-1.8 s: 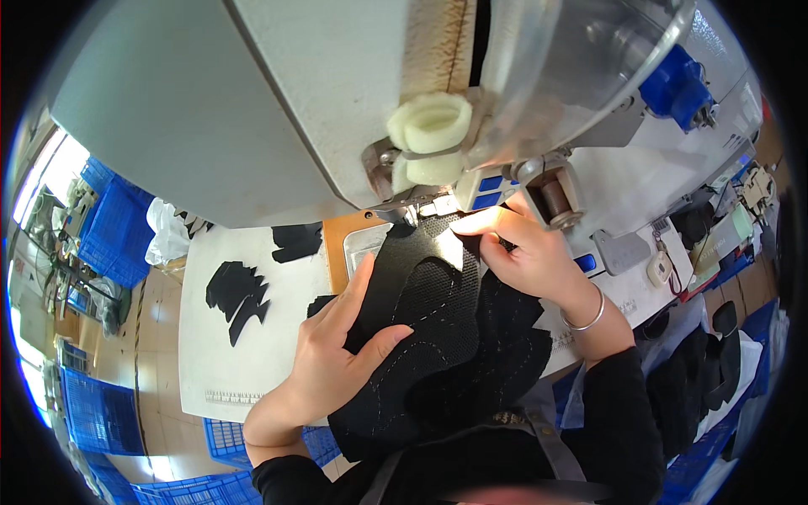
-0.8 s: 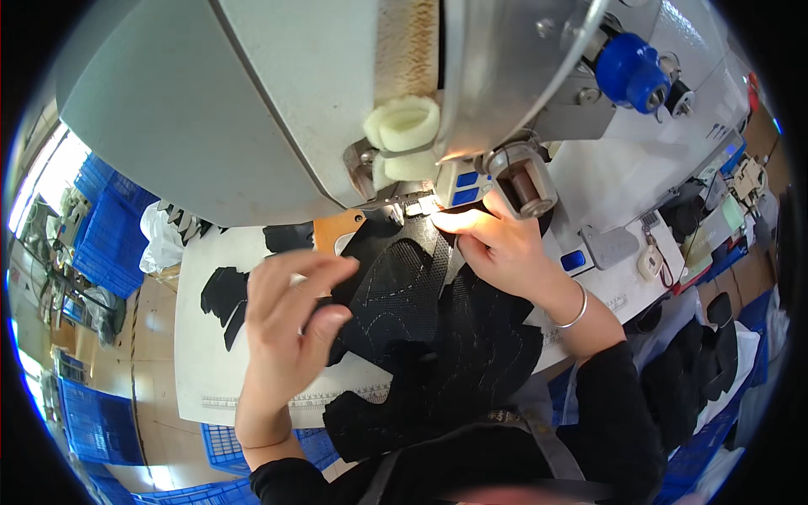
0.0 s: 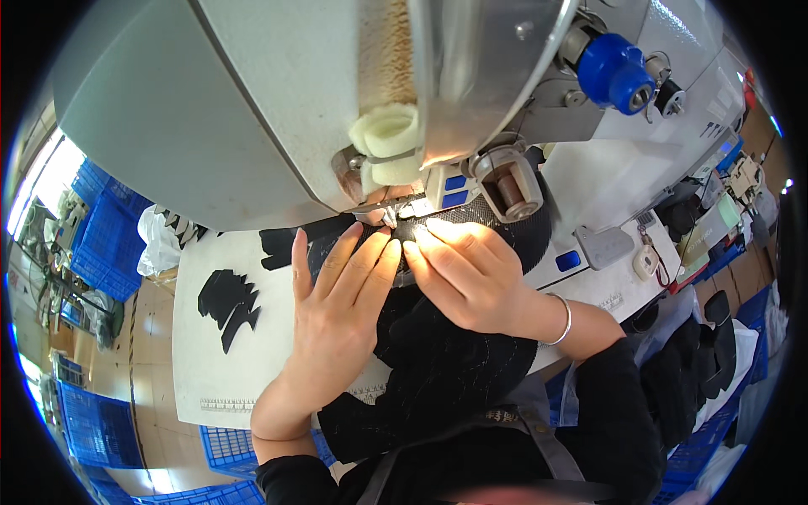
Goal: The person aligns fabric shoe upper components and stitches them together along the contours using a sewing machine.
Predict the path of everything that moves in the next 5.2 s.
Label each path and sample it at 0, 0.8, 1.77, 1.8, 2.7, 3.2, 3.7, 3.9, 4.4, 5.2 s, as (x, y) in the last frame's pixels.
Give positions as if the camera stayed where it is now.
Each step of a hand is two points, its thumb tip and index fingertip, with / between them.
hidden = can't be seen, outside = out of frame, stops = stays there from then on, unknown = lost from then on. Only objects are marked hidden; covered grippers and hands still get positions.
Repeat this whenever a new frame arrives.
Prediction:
black mesh shoe upper: (410, 250) (446, 249) (430, 256) (430, 254) (398, 280) (374, 286) (423, 263) (433, 253) stops
long black overlay piece: hidden hidden hidden hidden hidden (287, 234) (388, 304) (403, 302) (406, 301) (388, 307)
left hand: (368, 287)/(384, 254) (362, 253)/(366, 232) (377, 262)/(392, 239) (374, 260)/(390, 239) (359, 281)/(374, 251) (293, 267)/(284, 232) (361, 322)/(368, 290) (386, 304)/(398, 284) (386, 301)/(401, 279) (393, 242)/(386, 260)
right hand: (427, 264)/(420, 250) (392, 273)/(392, 246) (424, 304)/(424, 302) (420, 305)/(420, 302) (432, 274)/(425, 269) (450, 268)/(425, 249) (424, 358)/(420, 337) (412, 337)/(412, 326) (412, 326)/(415, 334) (413, 307)/(418, 344)

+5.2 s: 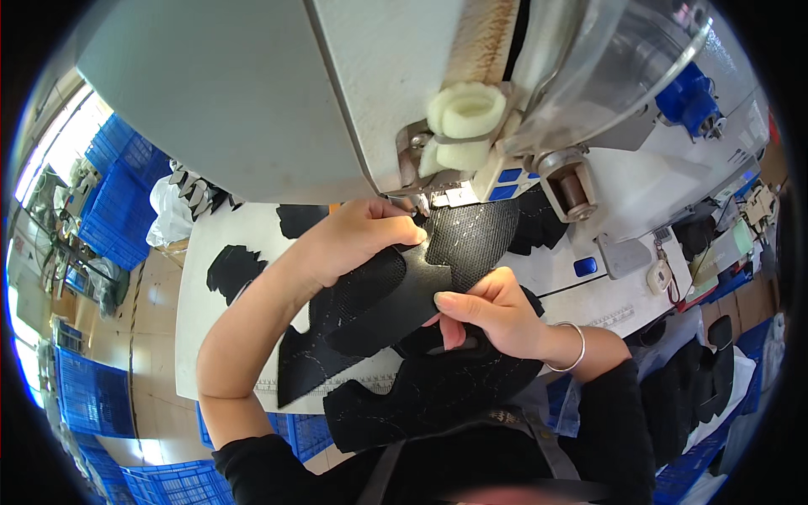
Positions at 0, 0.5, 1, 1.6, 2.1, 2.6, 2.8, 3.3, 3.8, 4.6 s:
black mesh shoe upper: (454, 246) (435, 250) (400, 267) (428, 249) (441, 230) (424, 227) (436, 222) (376, 203) hidden hidden
black mesh shoe upper: (467, 369) (467, 369) (467, 369) (467, 369) (467, 369) (467, 369) (467, 369) (467, 369) (467, 369) (426, 346)
long black overlay piece: (410, 297) (437, 286) (432, 269) (439, 253) hidden hidden hidden hidden hidden hidden
left hand: (421, 230)/(411, 249) (426, 237)/(424, 238) (418, 226)/(407, 209) (413, 287)/(402, 251) (401, 257)/(413, 235) (377, 223)/(392, 219) (395, 259)/(416, 236) (380, 232)/(400, 217) (358, 201)/(357, 189) (245, 308)/(237, 299)
right hand: (438, 299)/(437, 337) (465, 260)/(468, 292) (459, 236)/(464, 265) (448, 240)/(448, 273) (482, 254)/(475, 237) (463, 249)/(452, 235) (484, 249)/(480, 230) (511, 174)/(507, 150) (518, 202)/(520, 194) (485, 339)/(475, 284)

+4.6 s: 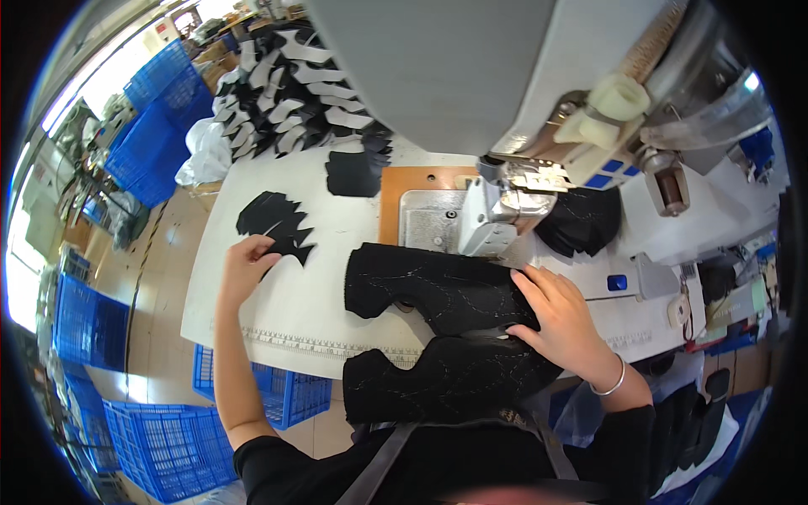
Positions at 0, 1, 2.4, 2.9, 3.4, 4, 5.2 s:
black mesh shoe upper: (473, 322) (521, 312) (519, 284) (496, 279) (481, 272) (476, 291) (520, 245)
pointed black overlay piece: (285, 247) (493, 260) (509, 227) (494, 211) (497, 211) (499, 215) (485, 182)
left hand: (273, 257)/(267, 247) (475, 276)/(456, 263) (447, 242)/(480, 213) (435, 213)/(459, 194) (430, 231)/(447, 180) (435, 287)/(444, 208) (506, 294)/(500, 223)
right hand: (514, 332)/(517, 274) (527, 289)/(533, 272) (524, 210)/(526, 191) (522, 225)/(524, 204) (549, 233)/(536, 217) (556, 230)/(535, 207) (531, 228)/(528, 206)

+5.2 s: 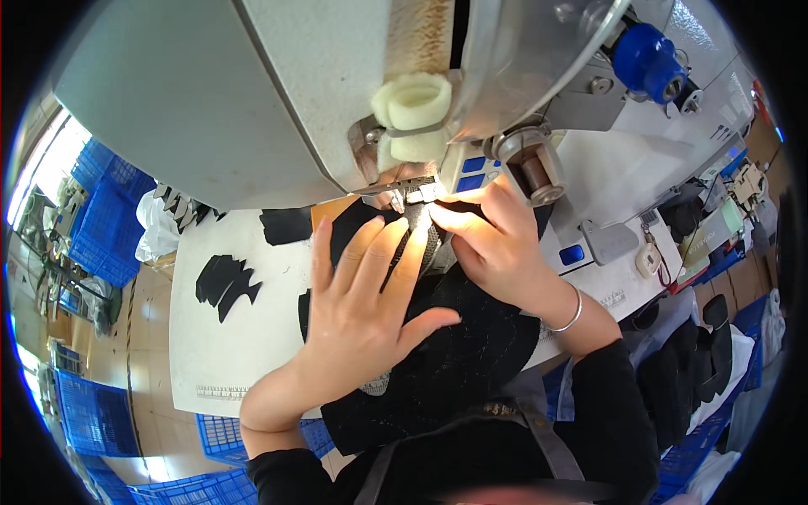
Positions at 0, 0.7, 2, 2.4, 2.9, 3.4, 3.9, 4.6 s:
black mesh shoe upper: (427, 263) (450, 226) (440, 245) (431, 237) (402, 271) (377, 282) (388, 271) (444, 246)
long black overlay piece: hidden hidden hidden hidden hidden hidden (273, 237) (410, 291)
left hand: (438, 307)/(411, 242) (367, 258)/(389, 231) (386, 248)/(403, 220) (377, 236)/(390, 216) (356, 279)/(369, 242) (281, 236)/(278, 204) (274, 258)/(267, 237) (390, 294)/(405, 269)
right hand: (453, 235)/(440, 216) (421, 259)/(419, 242) (441, 282)/(438, 282) (431, 274)/(429, 268) (457, 248)/(442, 230) (445, 245)/(436, 236) (451, 308)/(437, 303) (415, 320)/(410, 318)

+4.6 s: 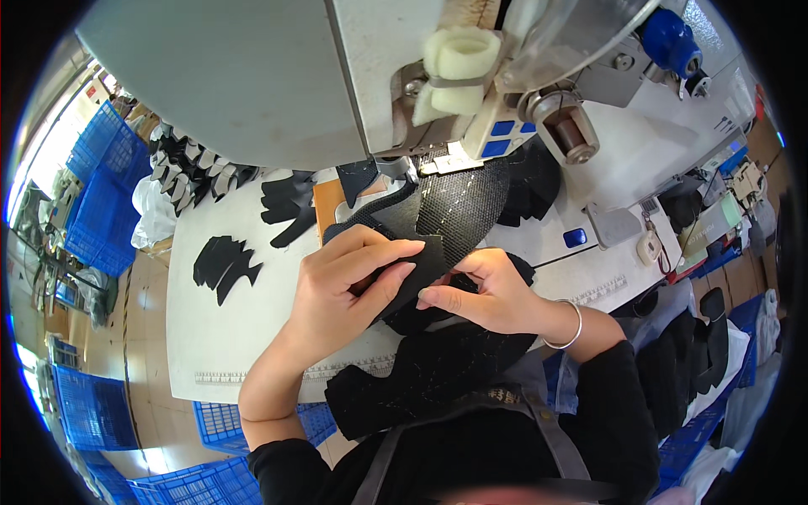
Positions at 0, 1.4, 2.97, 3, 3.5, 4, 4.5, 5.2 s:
black mesh shoe upper: (454, 221) (429, 230) (449, 196) (445, 197) (428, 203) (426, 190) (348, 183) hidden
left hand: (399, 271)/(415, 244) (414, 194)/(416, 206) (393, 237)/(407, 204) (391, 233)/(405, 202) (372, 207)/(390, 196) (386, 239)/(401, 206) (375, 213)/(398, 191) (308, 187)/(305, 186)
right hand: (424, 297)/(418, 296) (451, 241)/(455, 276) (481, 243)/(479, 231) (483, 232)/(479, 218) (466, 233)/(453, 214) (470, 221)/(464, 201) (507, 153)/(504, 134) (514, 199)/(512, 176)

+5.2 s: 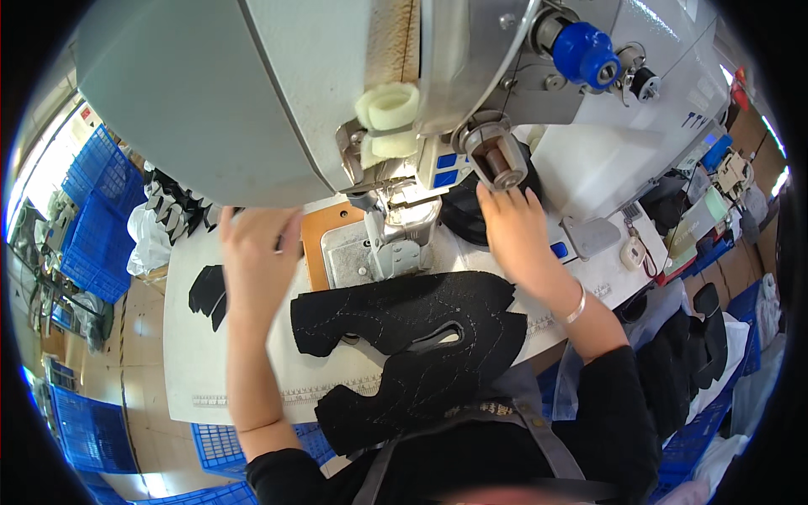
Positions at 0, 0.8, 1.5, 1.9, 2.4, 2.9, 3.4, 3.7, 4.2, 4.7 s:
black mesh shoe upper: (448, 322) (421, 334) (423, 341) (433, 324) (422, 306) (414, 301) (420, 309) (404, 297) (380, 281) (386, 307)
pointed black overlay piece: (239, 294) (248, 289) (377, 282) (400, 265) (379, 245) (366, 242) (390, 250) (373, 237) (372, 234) (381, 239)
left hand: (293, 219)/(290, 218) (231, 303)/(229, 290) (384, 286)/(387, 260) (382, 270)/(382, 251) (365, 211)/(358, 199) (356, 230)/(354, 203) (361, 267)/(376, 238) (346, 247)/(366, 224) (353, 266)/(345, 209) (368, 307)/(343, 237)
right hand: (492, 219)/(489, 198) (466, 305)/(453, 277) (438, 272)/(433, 265) (428, 270)/(427, 261) (435, 221)/(434, 202) (431, 227)/(424, 190) (424, 255)/(423, 230) (420, 245)/(422, 221) (436, 242)/(424, 231) (455, 232)/(429, 220)

